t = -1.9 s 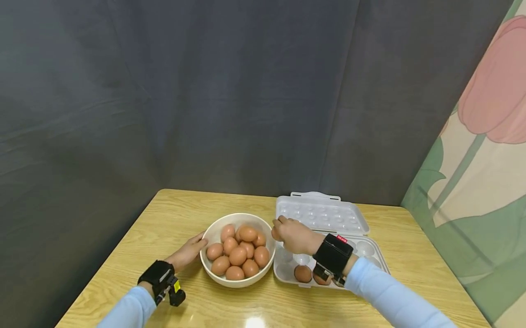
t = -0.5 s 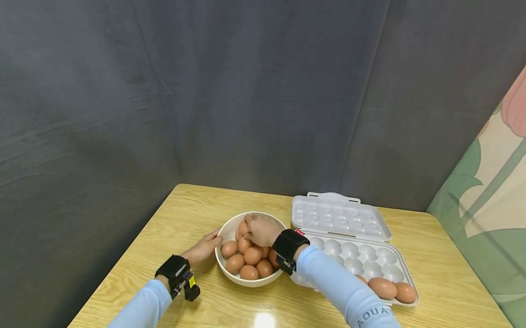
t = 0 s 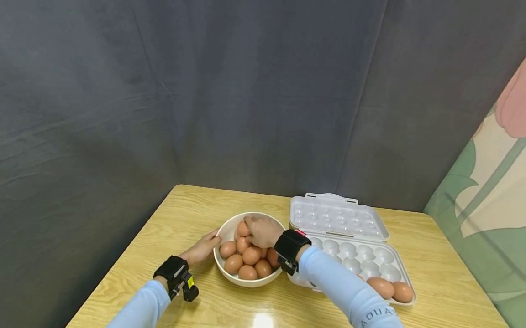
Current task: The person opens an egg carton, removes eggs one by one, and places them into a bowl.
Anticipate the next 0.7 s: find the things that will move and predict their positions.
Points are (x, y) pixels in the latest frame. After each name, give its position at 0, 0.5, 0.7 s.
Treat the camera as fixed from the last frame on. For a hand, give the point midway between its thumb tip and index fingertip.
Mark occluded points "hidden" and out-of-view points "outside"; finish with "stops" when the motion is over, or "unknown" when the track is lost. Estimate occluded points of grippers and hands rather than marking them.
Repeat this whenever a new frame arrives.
right hand: (250, 231) (262, 228) (271, 231)

